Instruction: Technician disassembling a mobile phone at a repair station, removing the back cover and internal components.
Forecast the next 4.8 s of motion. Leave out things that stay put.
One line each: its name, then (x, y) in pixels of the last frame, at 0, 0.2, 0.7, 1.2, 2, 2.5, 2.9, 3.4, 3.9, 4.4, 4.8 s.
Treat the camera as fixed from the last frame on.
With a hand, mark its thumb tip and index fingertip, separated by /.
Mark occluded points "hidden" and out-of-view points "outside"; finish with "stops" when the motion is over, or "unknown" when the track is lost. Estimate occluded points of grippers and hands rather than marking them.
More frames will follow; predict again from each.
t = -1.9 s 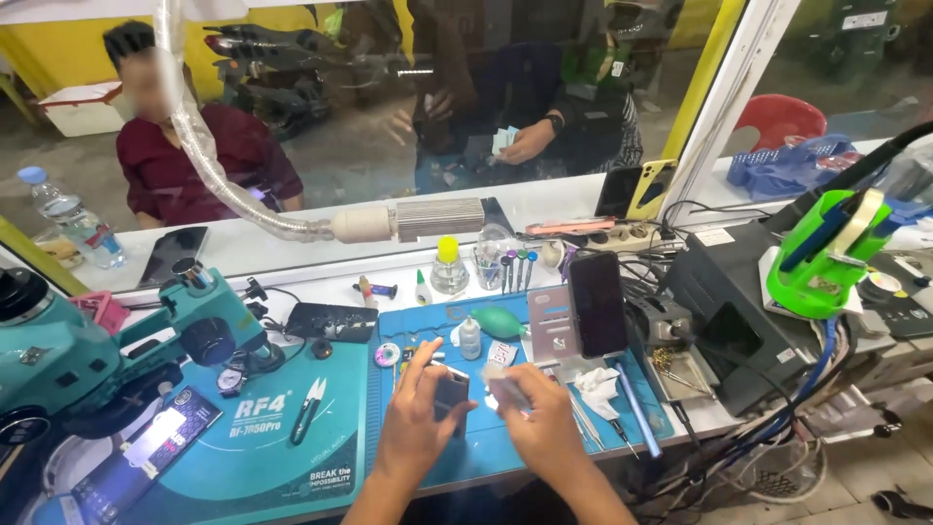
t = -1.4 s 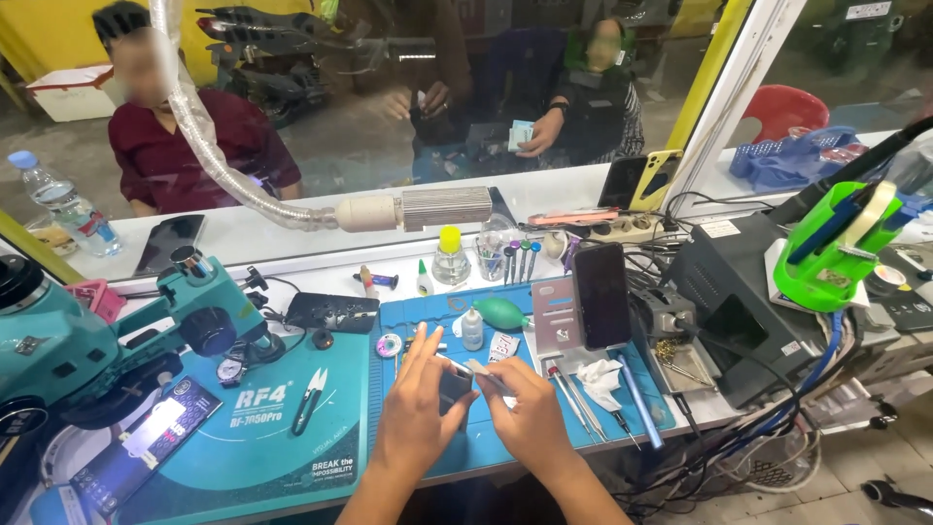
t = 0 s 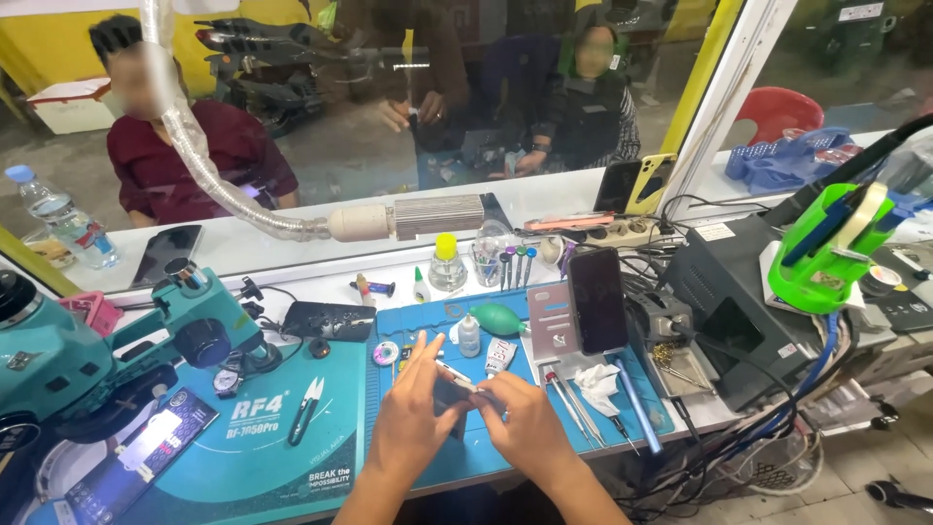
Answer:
thin translucent plastic pry card: (483, 394) (476, 394) (475, 392) (506, 388) (493, 388) (477, 394) (485, 393) (475, 406) (483, 411) (471, 412) (471, 417)
left hand: (466, 403)/(443, 341) (457, 405)/(447, 388) (472, 403)/(456, 397) (476, 405)/(452, 394) (450, 404)/(451, 382) (447, 405)/(444, 390) (445, 404)/(446, 392) (452, 410)/(451, 391) (477, 401)/(456, 406) (457, 401)/(447, 403) (456, 414)/(450, 410)
right hand: (475, 396)/(475, 399) (464, 405)/(489, 413) (477, 403)/(502, 417) (512, 396)/(503, 396) (485, 390)/(483, 389) (484, 400)/(480, 403) (483, 399)/(482, 401) (481, 416)/(477, 413) (485, 426)/(483, 428) (478, 419)/(474, 417) (481, 428)/(475, 424)

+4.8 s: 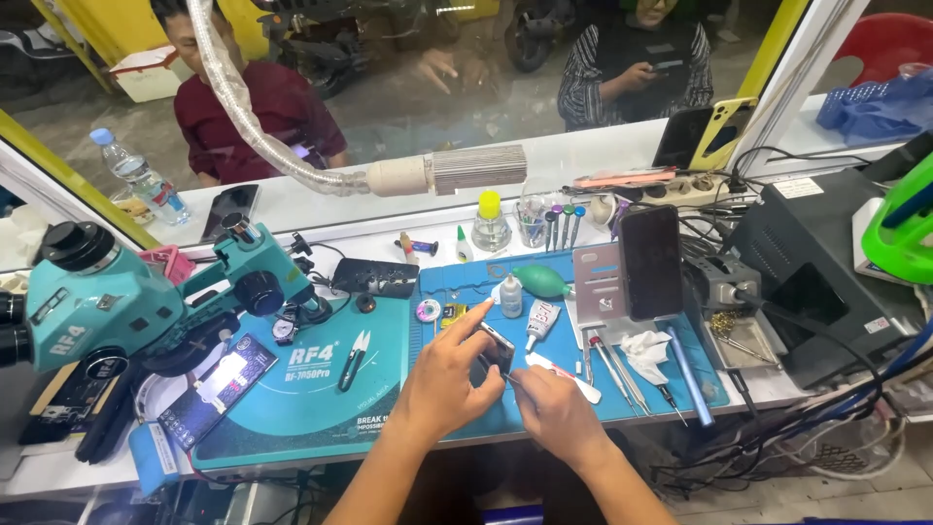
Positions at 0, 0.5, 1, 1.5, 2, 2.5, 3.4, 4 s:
grey smartphone: (493, 356) (488, 358) (486, 354) (492, 359) (485, 357) (514, 365) (522, 356) (504, 349)
thin translucent plastic pry card: (510, 376) (511, 382) (507, 380) (510, 392) (539, 382) (548, 331) (571, 329) (552, 317)
left hand: (493, 371)/(487, 367) (487, 370)/(482, 365) (487, 371)/(482, 366) (486, 381)/(487, 365) (487, 370)/(480, 364) (531, 382)/(527, 362) (556, 370)/(512, 327) (517, 335)/(501, 338)
right hand: (519, 387)/(514, 383) (518, 386)/(514, 387) (512, 384)/(511, 384) (517, 393)/(521, 406) (532, 375)/(526, 370) (528, 350)/(540, 345) (549, 347)/(550, 327) (526, 336)/(530, 317)

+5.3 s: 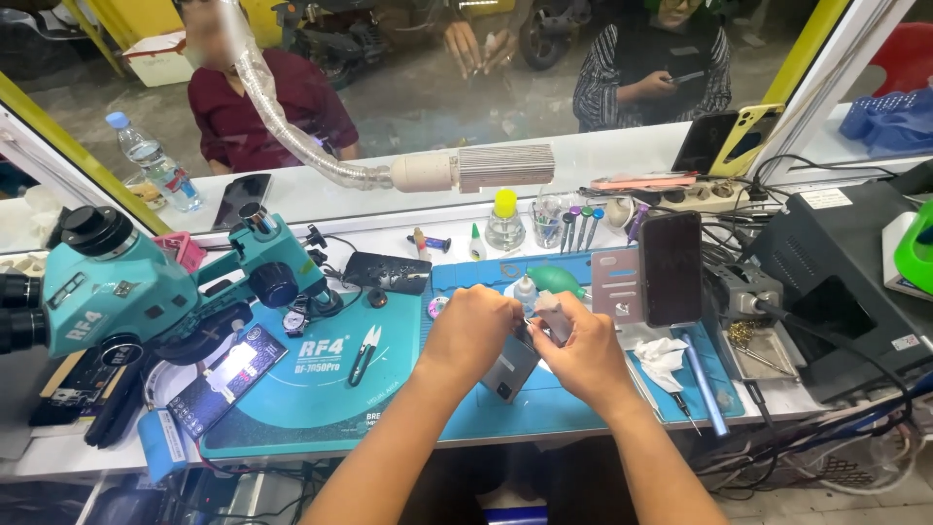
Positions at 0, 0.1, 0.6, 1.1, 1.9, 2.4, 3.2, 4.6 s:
grey smartphone: (512, 362) (512, 361) (509, 363) (504, 363) (504, 363) (510, 362) (515, 377) (478, 366)
thin translucent plastic pry card: (551, 315) (552, 315) (544, 321) (538, 322) (540, 321) (549, 325) (572, 395) (543, 389)
left hand: (495, 314)/(499, 330) (495, 314)/(498, 333) (496, 320)/(497, 324) (497, 325)/(490, 324) (486, 322)/(489, 315) (490, 326)/(501, 315) (509, 356)/(519, 363) (518, 395)/(436, 339)
right hand: (534, 332)/(543, 326) (533, 333)/(542, 325) (522, 331)/(531, 329) (514, 331)/(526, 334) (519, 332)/(530, 334) (528, 336)/(538, 338) (556, 396)/(559, 383) (542, 387)/(529, 393)

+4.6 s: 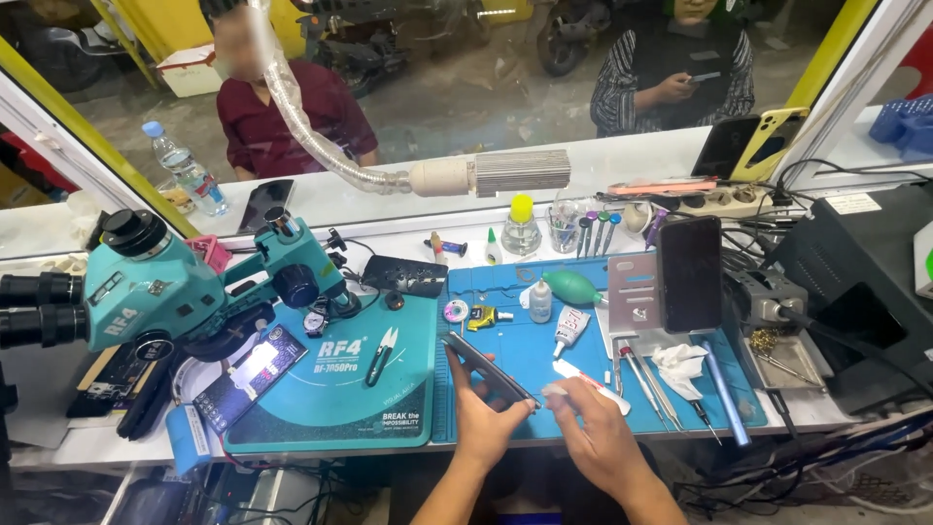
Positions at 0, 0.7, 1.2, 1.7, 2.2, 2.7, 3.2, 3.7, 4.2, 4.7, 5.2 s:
thin translucent plastic pry card: (557, 397) (520, 388) (511, 380) (499, 373) (544, 380) (522, 401) (506, 393) (515, 364) (517, 381) (548, 367) (531, 389)
left hand: (531, 402)/(450, 344) (526, 400)/(470, 346) (541, 408)/(478, 342) (542, 408)/(488, 345) (529, 397)/(474, 341) (459, 359)/(477, 331) (447, 353)/(500, 346) (458, 354)/(466, 326) (453, 354)/(463, 328) (496, 372)/(463, 331) (498, 372)/(452, 334)
right hand: (555, 395)/(542, 400) (520, 390)/(535, 403) (513, 384)/(511, 385) (500, 373)/(495, 371) (544, 387)/(534, 373) (508, 421)/(511, 392) (515, 393)/(500, 378) (527, 358)/(510, 353) (502, 386)/(509, 371) (531, 364)/(530, 356) (515, 387)/(511, 379)

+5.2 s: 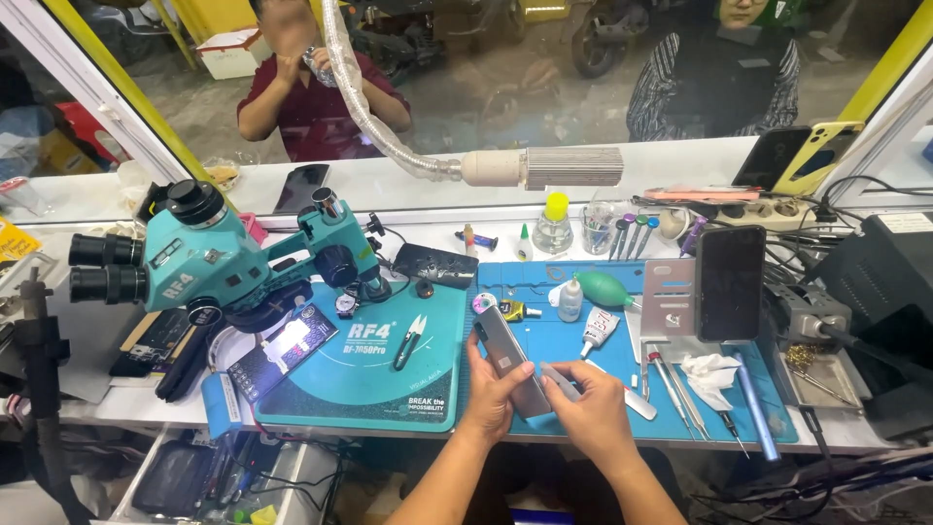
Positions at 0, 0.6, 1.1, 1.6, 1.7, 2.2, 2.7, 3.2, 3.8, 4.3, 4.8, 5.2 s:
thin translucent plastic pry card: (561, 384) (553, 365) (556, 357) (560, 361) (562, 361) (560, 361) (563, 370) (558, 420) (553, 423) (559, 361) (557, 360) (539, 344)
left hand: (529, 365)/(483, 325) (552, 388)/(496, 324) (557, 389)/(500, 319) (549, 360)/(526, 315) (552, 362)/(531, 314) (552, 368)/(532, 317) (530, 366)/(481, 309) (527, 366)/(471, 310) (527, 367)/(475, 312) (544, 378)/(503, 314) (553, 371)/(518, 315) (545, 371)/(513, 308)
right hand: (546, 380)/(541, 373) (541, 359)/(536, 352) (541, 344)/(536, 337) (541, 350)/(539, 348) (547, 352)/(543, 348) (551, 353)/(548, 349) (549, 360)/(550, 366) (547, 423)/(546, 425) (536, 421)/(539, 431) (541, 352)/(539, 353) (541, 350)/(538, 353) (533, 343)/(530, 346)

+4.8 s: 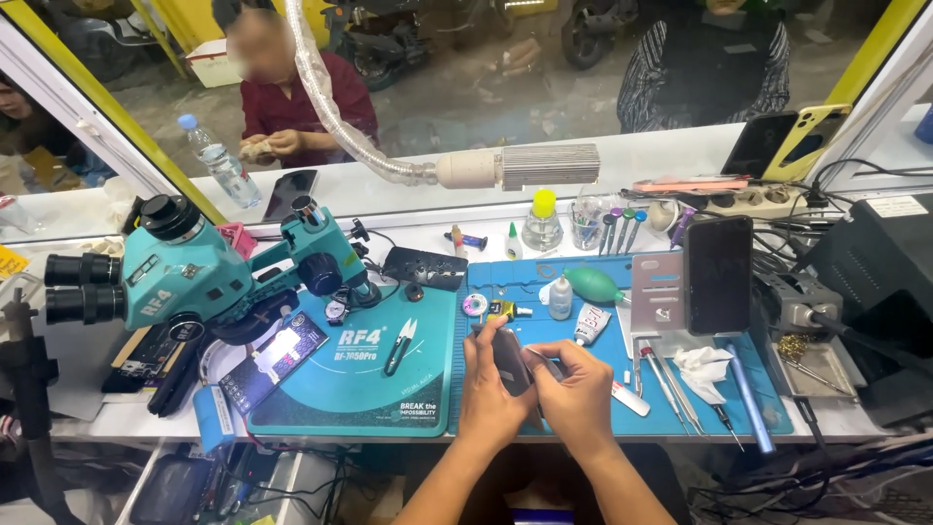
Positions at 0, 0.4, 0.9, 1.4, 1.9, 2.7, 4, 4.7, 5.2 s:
grey smartphone: (510, 362) (502, 355) (529, 341) (534, 339) (537, 342) (517, 347) (535, 356) (533, 352) (531, 360)
thin translucent plastic pry card: (545, 363) (527, 348) (559, 399) (561, 386) (562, 385) (553, 341) (558, 339) (568, 347) (550, 347)
left hand: (542, 374)/(505, 318) (534, 374)/(499, 311) (545, 334)/(509, 281) (542, 334)/(518, 282) (541, 335)/(519, 281) (552, 362)/(508, 291) (564, 379)/(544, 315) (535, 384)/(529, 305) (536, 389)/(533, 314)
right hand: (529, 353)/(526, 357) (521, 347)/(518, 350) (561, 400)/(556, 395) (570, 384)/(563, 387) (566, 382)/(563, 386) (534, 331)/(535, 334) (560, 342)/(554, 333) (567, 353)/(561, 339) (555, 348)/(546, 345)

